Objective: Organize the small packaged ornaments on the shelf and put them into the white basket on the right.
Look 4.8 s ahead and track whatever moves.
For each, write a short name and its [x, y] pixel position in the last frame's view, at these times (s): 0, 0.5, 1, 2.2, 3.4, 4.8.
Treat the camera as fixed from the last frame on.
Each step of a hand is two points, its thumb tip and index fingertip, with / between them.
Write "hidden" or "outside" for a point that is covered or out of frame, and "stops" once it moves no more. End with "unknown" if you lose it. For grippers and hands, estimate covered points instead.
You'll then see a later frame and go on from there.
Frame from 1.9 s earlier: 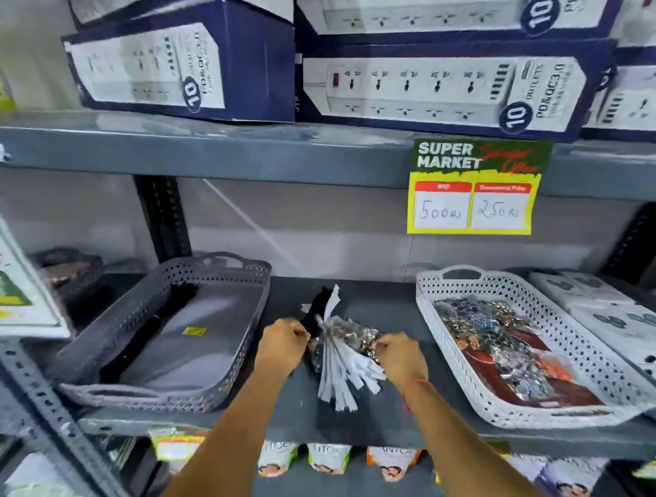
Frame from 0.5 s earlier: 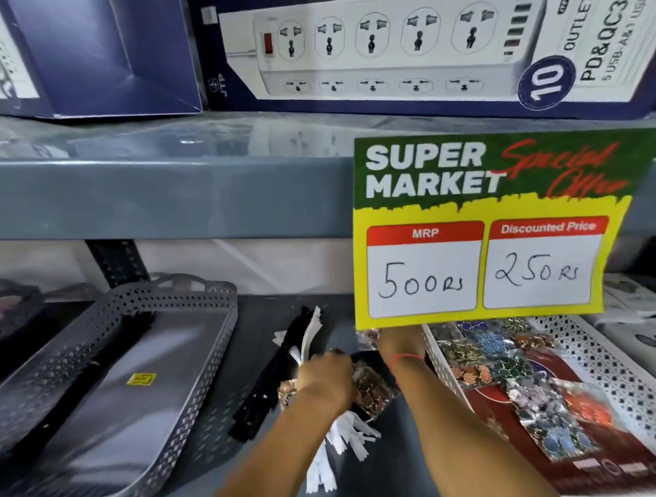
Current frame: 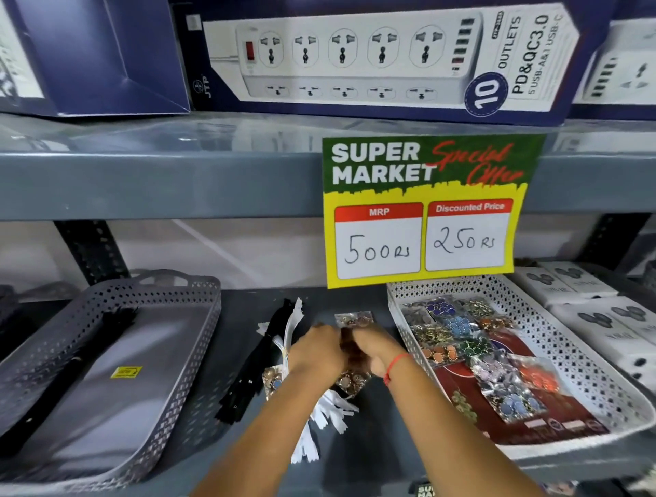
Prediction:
bundle of black and white ties: [282, 364] [282, 364] [282, 364] [284, 370] [226, 384] [232, 379]
packet of white and gold ornaments: [354, 369] [381, 419] [389, 419] stops
packet of gold ornaments: hidden [352, 373] [349, 365] [372, 361] stops
packet of blue and gold ornaments: [273, 380] [273, 380] [273, 380] [273, 380] [273, 380] [320, 379]
left hand: [344, 348]/[342, 353] [335, 352]/[328, 345] [342, 357]/[339, 358] [248, 373]/[241, 365] [237, 375]/[242, 369] [299, 380]/[299, 373]
right hand: [340, 339]/[336, 340] [398, 399]/[398, 382] [377, 360]/[380, 360] [289, 365]/[301, 362] [298, 349]/[299, 348] [335, 378]/[346, 377]

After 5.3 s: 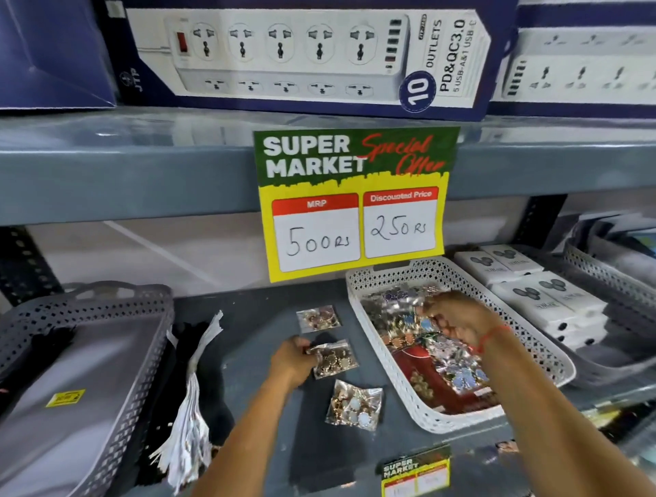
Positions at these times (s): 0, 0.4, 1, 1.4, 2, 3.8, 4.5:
small packet of pinkish ornaments: [317, 319] [317, 319] [317, 319] [317, 319] [317, 319] [328, 321] [388, 312]
packet of white and gold ornaments: [355, 406] [355, 406] [355, 406] [355, 406] [347, 388] hidden hidden
packet of gold ornaments: [333, 359] [334, 358] [341, 346] [437, 374] [443, 392] stops
packet of blue and gold ornaments: [402, 313] [421, 364] [409, 364] stops
left hand: [317, 358]/[311, 348] [322, 361]/[320, 342] [332, 337]/[335, 332] [347, 391]/[345, 370] [339, 390]/[334, 371] [313, 328]/[313, 321] [365, 310]/[368, 296]
right hand: [419, 316]/[420, 315] [420, 356]/[425, 357] [340, 329]/[334, 320] [440, 363]/[439, 349] [400, 339]/[399, 336] [404, 276]/[397, 283] [400, 303]/[391, 292]

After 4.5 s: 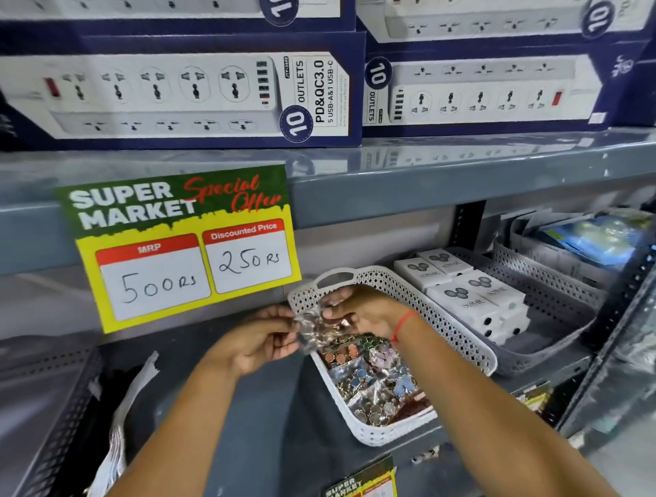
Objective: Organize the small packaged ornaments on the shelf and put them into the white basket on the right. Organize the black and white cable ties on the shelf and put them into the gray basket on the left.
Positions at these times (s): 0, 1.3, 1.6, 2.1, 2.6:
bundle of black and white ties: [113, 425] [115, 451] [113, 455] outside outside
left hand: [297, 331]/[296, 318] [106, 433]/[109, 425] [90, 448]/[114, 436] outside/[11, 380] outside
right hand: [329, 320]/[321, 310] [135, 429]/[130, 431] [125, 443]/[117, 450] [3, 400]/outside outside

